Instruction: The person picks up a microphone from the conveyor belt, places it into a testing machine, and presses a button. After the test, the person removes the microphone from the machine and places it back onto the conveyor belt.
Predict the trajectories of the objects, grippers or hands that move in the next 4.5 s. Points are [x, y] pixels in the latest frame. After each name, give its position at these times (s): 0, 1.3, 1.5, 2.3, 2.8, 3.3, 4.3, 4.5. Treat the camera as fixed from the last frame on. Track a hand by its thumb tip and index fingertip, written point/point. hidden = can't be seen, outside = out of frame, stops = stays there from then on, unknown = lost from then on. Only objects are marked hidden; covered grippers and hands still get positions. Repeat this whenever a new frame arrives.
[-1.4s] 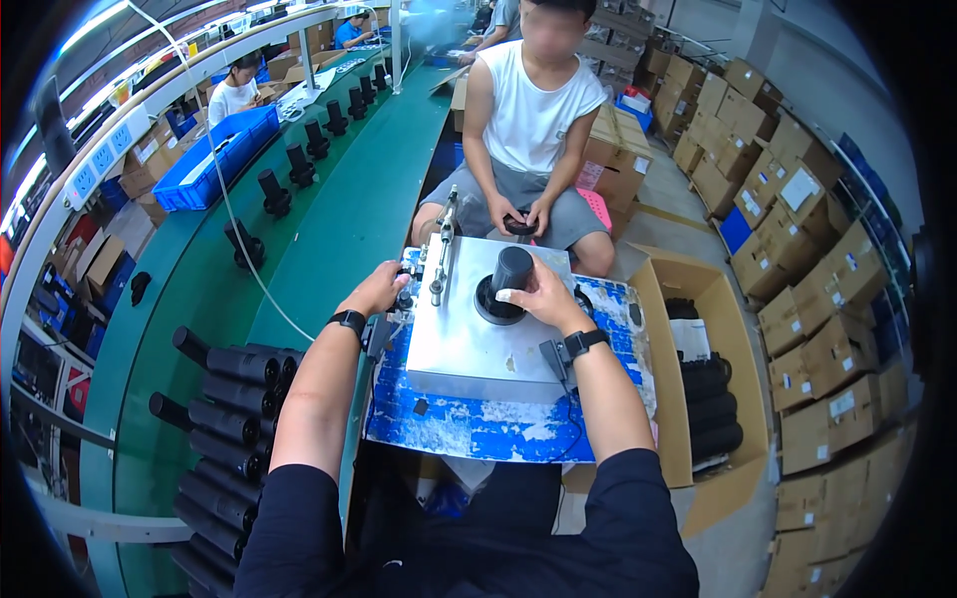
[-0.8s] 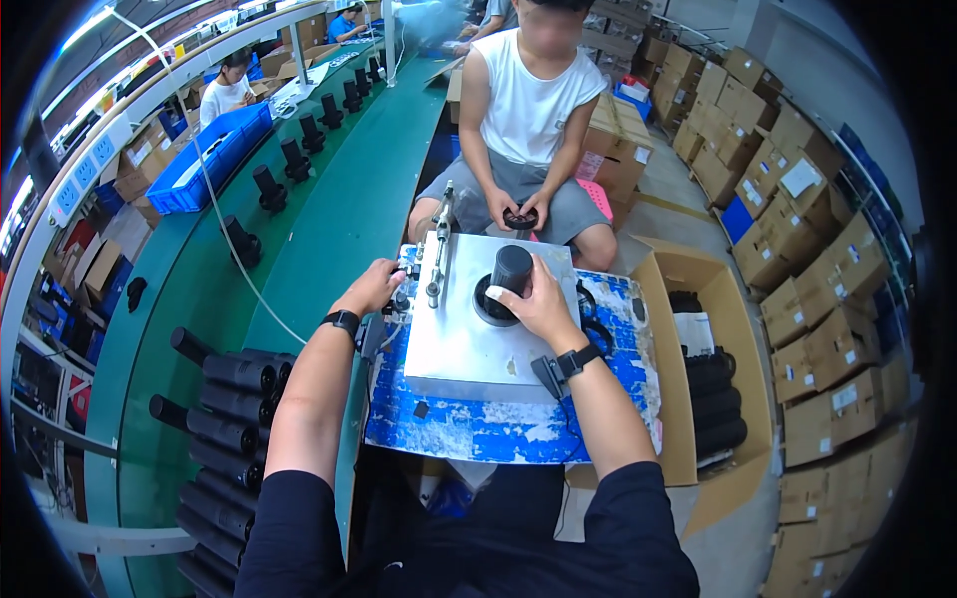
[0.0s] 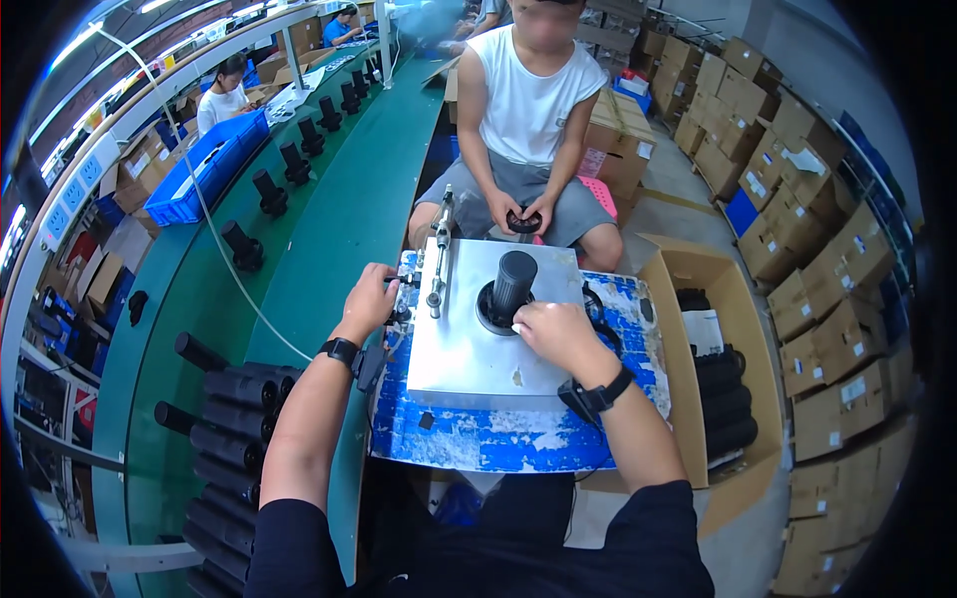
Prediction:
black cylindrical microphone: [511, 287] [513, 289] [515, 285] [621, 154] [189, 291] [219, 298] stops
black cylindrical microphone: hidden hidden hidden hidden [215, 322] [216, 331] [172, 339] [227, 342]
left hand: [396, 282]/[392, 273] [396, 294]/[393, 285] [407, 284]/[407, 274] [244, 299]/[241, 283] [200, 360]/[181, 331] [213, 318]/[206, 302] [178, 337]/[162, 328] [224, 346]/[201, 313]
right hand: [523, 323]/[526, 315] [527, 310]/[535, 297] [511, 286]/[530, 262] [625, 153]/[620, 135] [201, 289]/[204, 242] [234, 298]/[226, 269] [415, 454]/[414, 441] [386, 444]/[393, 402]

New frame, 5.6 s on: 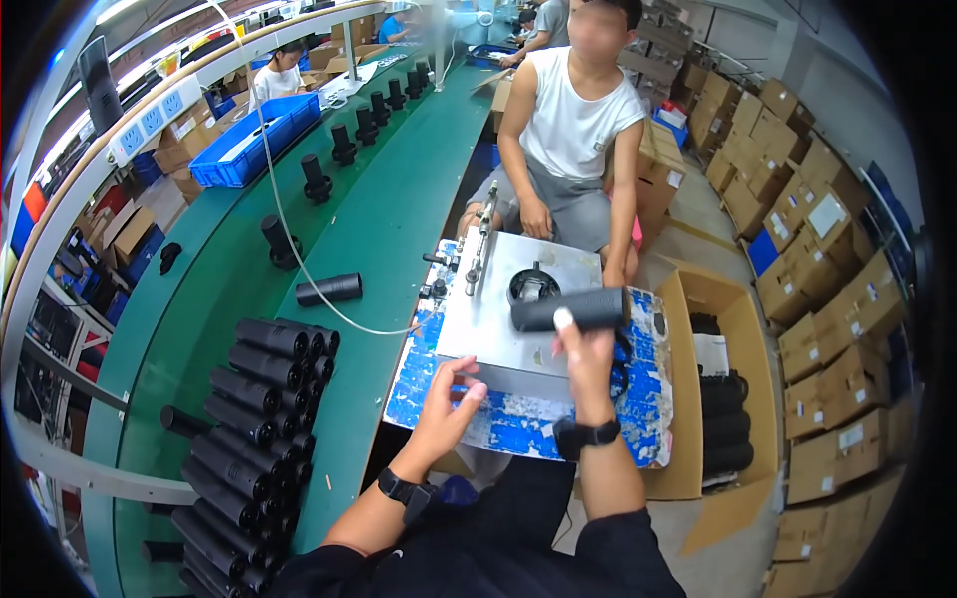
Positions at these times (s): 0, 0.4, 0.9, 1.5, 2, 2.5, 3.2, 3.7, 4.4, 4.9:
black cylindrical microphone: [570, 311] [560, 282] [550, 275] [550, 279] [554, 277] [546, 278] [623, 210] [243, 253] [215, 276] [239, 299]
black cylindrical microphone: [184, 422] [184, 422] [184, 422] [184, 422] [184, 422] [184, 422] [184, 422] [184, 422] [196, 373] [194, 368]
left hand: [489, 394]/[478, 362] [453, 386]/[446, 360] [449, 380]/[443, 356] [441, 380]/[437, 359] [450, 270]/[447, 259] [443, 261]/[438, 259] [345, 300]/[346, 267] [193, 369]/[186, 340] [215, 384]/[214, 360] [218, 381]/[216, 353]
right hand: [562, 316]/[565, 313] [548, 287]/[563, 277] [534, 288]/[555, 264] [535, 292]/[558, 269] [543, 291]/[557, 270] [538, 292]/[555, 273] [612, 215]/[620, 197] [226, 252]/[241, 212] [193, 276]/[203, 241] [227, 300]/[223, 268]

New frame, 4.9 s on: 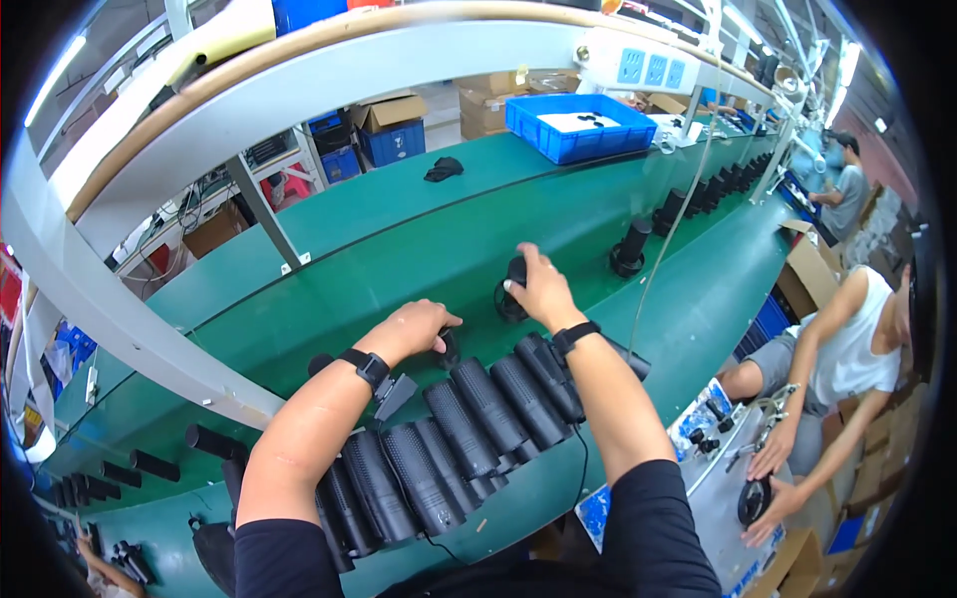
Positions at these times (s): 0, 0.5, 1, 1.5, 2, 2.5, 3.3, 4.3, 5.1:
black cylindrical microphone: [516, 287] [555, 282] stops
black cylindrical microphone: [447, 345] [508, 317] [709, 542] outside [652, 594] [654, 594] [761, 541] [761, 481] [764, 486]
left hand: [439, 350]/[457, 321] [488, 288]/[501, 251] [706, 528]/[724, 489] [558, 510]/[561, 510] [554, 498]/[557, 500] [553, 499]/[557, 500] [550, 500]/[556, 501] [716, 409]/[717, 401] [729, 409]/[732, 383]
right hand: [511, 284]/[528, 249] [563, 362]/[587, 313] [704, 534]/[707, 511] outside [653, 597]/[664, 583] outside/[664, 584] [760, 548]/[771, 535] [750, 490]/[776, 483] [757, 491]/[777, 478]

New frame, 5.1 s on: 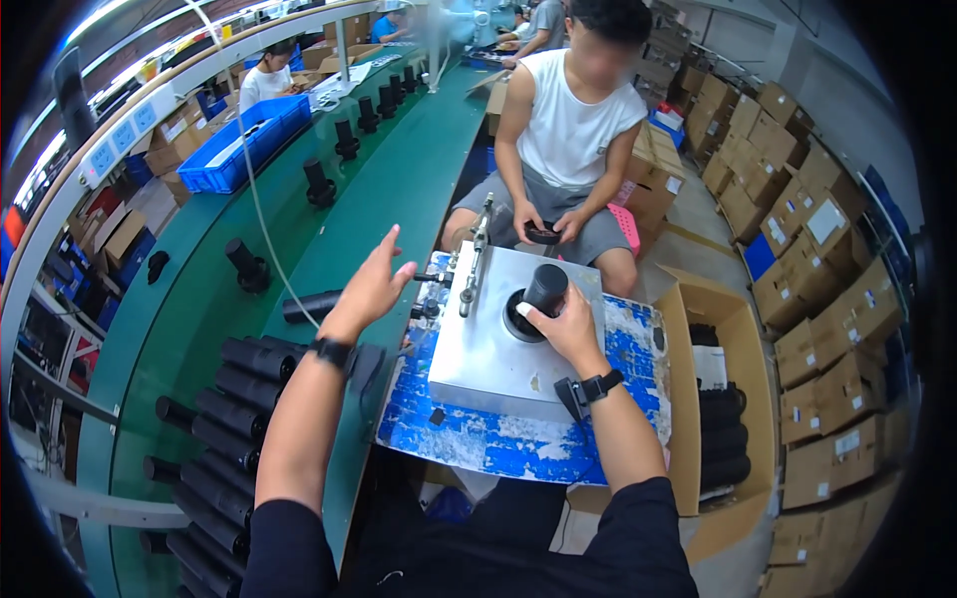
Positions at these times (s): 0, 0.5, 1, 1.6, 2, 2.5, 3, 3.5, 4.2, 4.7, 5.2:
black cylindrical microphone: [541, 296] [214, 278] [225, 337] [245, 276] stops
black cylindrical microphone: [175, 413] [175, 413] [190, 406] [243, 410] [516, 440] [547, 448] [545, 448] [544, 448] [563, 294] [537, 296] [543, 295]
left hand: [408, 270]/[402, 248] [166, 387]/[156, 364] [197, 403]/[185, 383] [251, 427]/[224, 356] [459, 463]/[474, 442] [368, 445]/[372, 439] [359, 444]/[363, 443] [359, 445]/[363, 444] [361, 445]/[365, 444] [360, 447]/[365, 446] [405, 350]/[406, 345]
right hand: [525, 307]/[545, 281] [198, 303]/[205, 215] [217, 331]/[211, 310] [275, 436]/[277, 355] [522, 434]/[513, 420] [545, 452]/[547, 441] [547, 447]/[549, 437] [548, 446]/[548, 437] [555, 297]/[581, 280] [527, 304]/[558, 278] [530, 304]/[557, 276]

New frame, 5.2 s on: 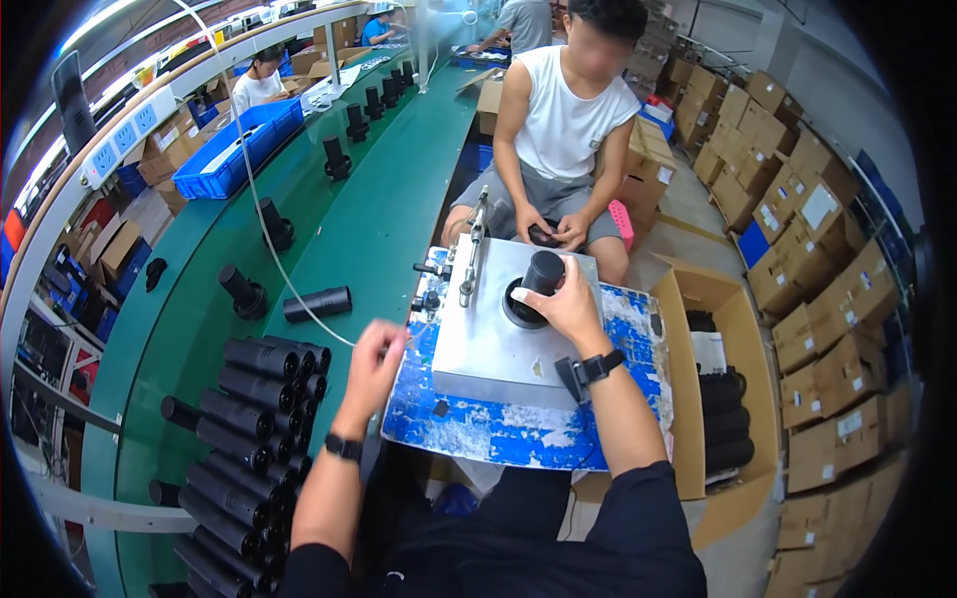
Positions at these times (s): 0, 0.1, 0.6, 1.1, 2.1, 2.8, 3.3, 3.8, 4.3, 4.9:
black cylindrical microphone: [537, 283] [537, 282] [535, 283] [340, 197] [196, 318] stops
black cylindrical microphone: [179, 413] [179, 413] [179, 413] [179, 413] [205, 348] [531, 448] [492, 448] [493, 450] [489, 448] [543, 281]
left hand: [403, 343]/[403, 339] [413, 289]/[411, 285] [426, 267]/[418, 258] [157, 339]/[152, 322] [214, 378]/[183, 317] [450, 420]/[437, 394] [443, 477]/[456, 460] [442, 474]/[454, 456] [452, 480]/[455, 454] [399, 331]/[399, 318]
right hand: [524, 293]/[549, 264] [520, 291]/[547, 263] [521, 296]/[545, 266] [332, 190]/[383, 82] [233, 387]/[230, 328] [537, 444]/[535, 430] [511, 438]/[500, 431] [512, 442]/[499, 438] [523, 435]/[505, 432] [536, 281]/[565, 260]

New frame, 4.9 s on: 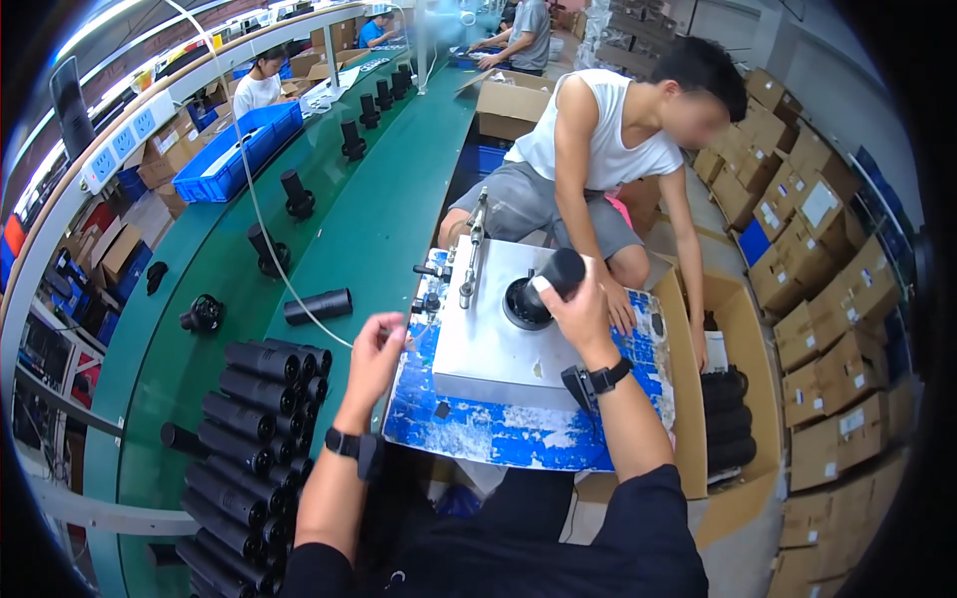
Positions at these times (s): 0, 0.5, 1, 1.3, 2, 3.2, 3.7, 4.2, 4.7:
black cylindrical microphone: [549, 283] [536, 282] [539, 281] [540, 282] [541, 284] [540, 281] [542, 281] [539, 281] [578, 56]
left hand: [405, 332]/[405, 319] [426, 273]/[423, 266] [432, 275]/[427, 265] [431, 276]/[426, 266] [433, 278]/[428, 266] [428, 273]/[424, 266] [429, 273]/[425, 266] [422, 262]/[411, 252] [162, 340]/[160, 314]
right hand: [542, 282]/[571, 261] [523, 286]/[557, 266] [526, 291]/[549, 257] [536, 294]/[543, 259] [538, 299]/[534, 263] [528, 282]/[553, 255] [535, 287]/[555, 254] [531, 285]/[553, 256] [619, 62]/[657, 26]

